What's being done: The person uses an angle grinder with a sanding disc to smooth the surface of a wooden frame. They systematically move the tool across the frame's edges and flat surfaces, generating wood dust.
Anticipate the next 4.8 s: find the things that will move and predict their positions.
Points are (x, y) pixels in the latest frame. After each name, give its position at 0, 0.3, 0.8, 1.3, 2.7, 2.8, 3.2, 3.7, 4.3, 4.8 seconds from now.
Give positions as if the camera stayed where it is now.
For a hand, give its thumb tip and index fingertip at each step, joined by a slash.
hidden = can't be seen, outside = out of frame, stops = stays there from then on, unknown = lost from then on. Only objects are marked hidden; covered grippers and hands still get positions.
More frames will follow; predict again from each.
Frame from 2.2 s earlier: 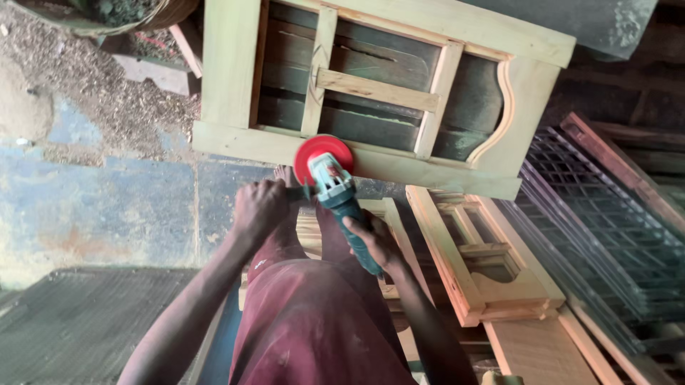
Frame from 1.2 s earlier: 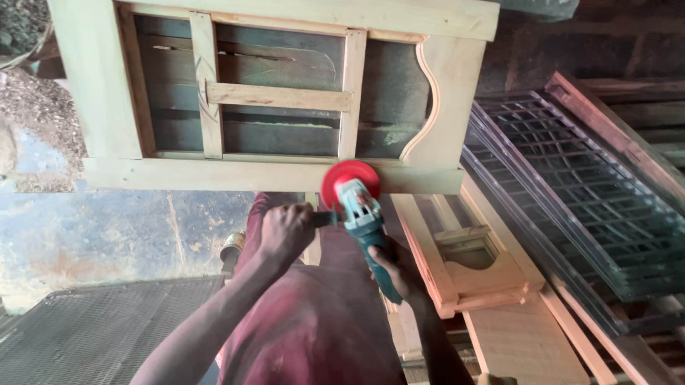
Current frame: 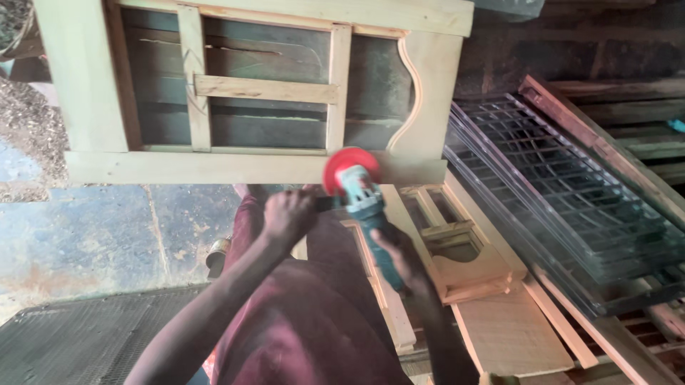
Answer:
teal angle grinder with red disc: (365, 209) (420, 213) (268, 217) (406, 221) (449, 203) (464, 202) (451, 207) (444, 204) (469, 174) (448, 168)
large pale wooden frame with crossbars: (268, 90) (268, 90) (268, 90) (268, 90) (268, 90) (268, 90) (268, 90) (268, 90) (270, 82) (248, 68)
left hand: (306, 204)/(306, 198) (367, 203)/(368, 199) (215, 219)/(209, 239) (347, 213)/(350, 211) (392, 193)/(389, 190) (410, 186)/(407, 181) (400, 190)/(396, 187) (385, 187)/(382, 159) (282, 96)/(278, 76) (272, 90)/(266, 65)
right hand: (374, 233)/(371, 239) (429, 235)/(418, 241) (278, 245)/(292, 229) (414, 247)/(409, 250) (461, 227)/(448, 234) (471, 224)/(458, 234) (458, 228)/(447, 235) (446, 226)/(436, 233) (452, 204)/(442, 204) (434, 199)/(427, 202)

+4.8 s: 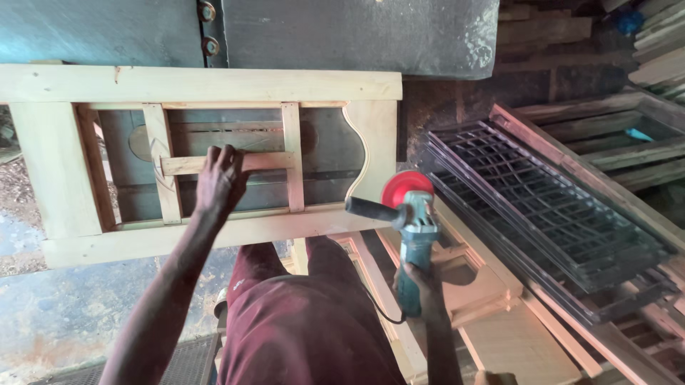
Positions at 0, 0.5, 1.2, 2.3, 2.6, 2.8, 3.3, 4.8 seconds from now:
teal angle grinder with red disc: (417, 233) (404, 201) (385, 157) (389, 164) (391, 154) (393, 165) (401, 199) (398, 201)
left hand: (251, 173)/(244, 153) (351, 180)/(348, 175) (329, 141)/(325, 144) (336, 150)/(334, 146) (335, 138)/(335, 137) (338, 152)/(337, 151) (350, 191)/(349, 189) (345, 186)/(341, 191)
right hand: (407, 265)/(402, 265) (407, 223)/(397, 232) (392, 174)/(385, 189) (394, 183)/(386, 197) (394, 174)/(386, 189) (396, 182)/(386, 194) (408, 221)/(394, 227) (404, 224)/(395, 241)

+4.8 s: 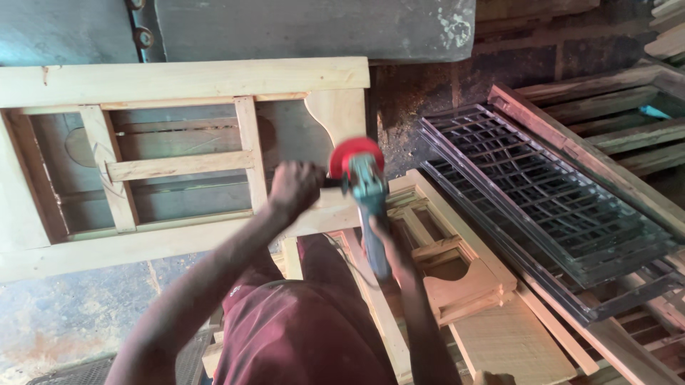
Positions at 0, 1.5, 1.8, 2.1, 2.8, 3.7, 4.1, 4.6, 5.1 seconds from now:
teal angle grinder with red disc: (369, 195) (384, 176) (387, 237) (377, 150) (382, 195) (376, 150) (375, 195) (366, 230) (355, 252)
left hand: (314, 179)/(311, 184) (328, 160)/(326, 161) (336, 223)/(337, 216) (317, 130)/(314, 134) (325, 178)/(323, 180) (315, 138)/(313, 138) (316, 178)/(315, 179) (310, 221)/(308, 219) (297, 246)/(293, 248)
right hand: (373, 220)/(366, 237) (389, 203)/(378, 216) (390, 259)/(380, 268) (382, 177)/(372, 192) (385, 222)/(376, 232) (381, 174)/(373, 188) (380, 220)/(371, 229) (371, 257)/(366, 266) (361, 276)/(358, 281)

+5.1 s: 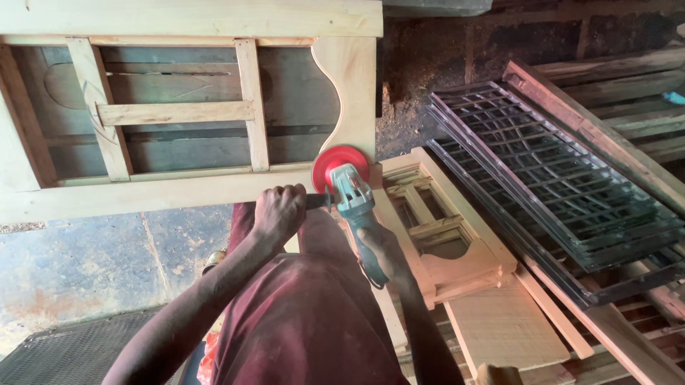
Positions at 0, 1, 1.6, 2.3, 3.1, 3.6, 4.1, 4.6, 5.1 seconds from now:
teal angle grinder with red disc: (356, 206) (366, 201) (385, 159) (382, 63) (329, 57) (218, 52) (86, 49) (20, 55) (65, 50)
left hand: (298, 198)/(294, 199) (308, 193)/(305, 187) (330, 141)/(326, 140) (320, 45)/(320, 47) (267, 53)/(267, 55) (160, 64)/(162, 68) (53, 78)/(50, 77) (9, 94)/(6, 101) (30, 83)/(29, 86)
right hand: (361, 230)/(358, 237) (370, 228)/(366, 233) (389, 183)/(382, 193) (386, 84)/(376, 106) (330, 73)/(327, 100) (216, 69)/(231, 94) (59, 61)/(106, 88) outside/(33, 94) (54, 72)/(108, 104)

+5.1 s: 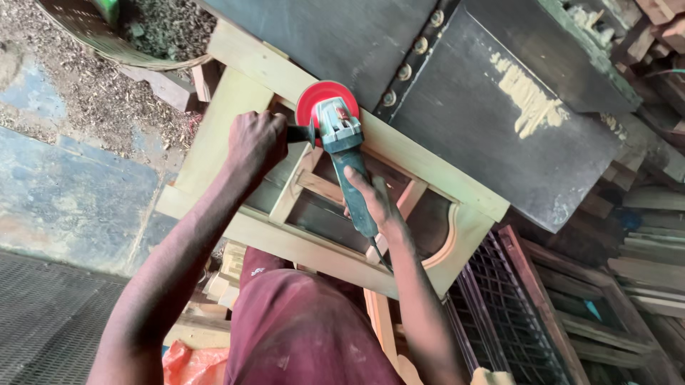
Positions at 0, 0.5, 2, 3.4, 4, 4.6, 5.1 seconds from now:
teal angle grinder with red disc: (342, 142) (424, 194) (422, 186) (470, 218) (468, 207) (522, 245) (465, 214)
left hand: (282, 133)/(278, 134) (366, 175)/(366, 176) (367, 163)/(359, 169) (418, 196)/(411, 200) (414, 181)/(405, 192) (479, 213)/(475, 218) (412, 194)/(407, 197)
right hand: (351, 174)/(348, 194) (430, 220)/(418, 229) (432, 212)/(419, 224) (485, 245)/(464, 250) (491, 238)/(466, 239) (531, 268)/(506, 271) (486, 245)/(463, 244)

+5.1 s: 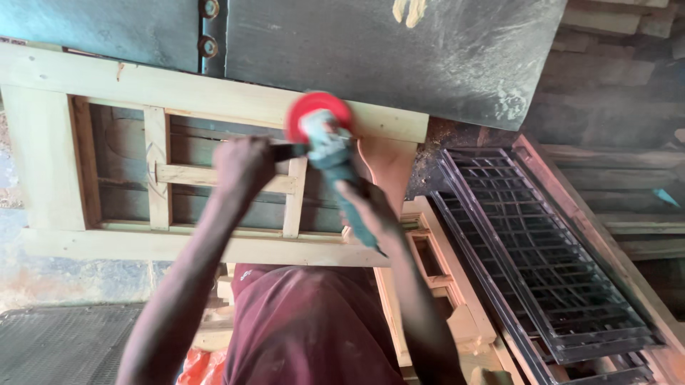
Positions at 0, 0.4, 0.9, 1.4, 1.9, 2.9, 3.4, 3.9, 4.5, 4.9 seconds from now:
teal angle grinder with red disc: (331, 154) (335, 161) (440, 180) (231, 148) (406, 158) (407, 190) (393, 179) (425, 173) (396, 249) (392, 275)
left hand: (265, 152)/(265, 157) (268, 153)/(263, 167) (378, 161)/(375, 165) (175, 150)/(165, 166) (341, 140)/(338, 146) (350, 163)/(347, 160) (336, 166)/(334, 158) (369, 147)/(368, 150) (343, 221)/(342, 215) (341, 245)/(339, 242)
right hand: (341, 185)/(338, 191) (348, 189)/(343, 197) (445, 208)/(432, 210) (251, 181)/(272, 188) (414, 187)/(403, 197) (412, 208)/(400, 217) (399, 212)/(389, 221) (431, 202)/(411, 215) (398, 279)/(386, 280) (396, 302)/(381, 302)

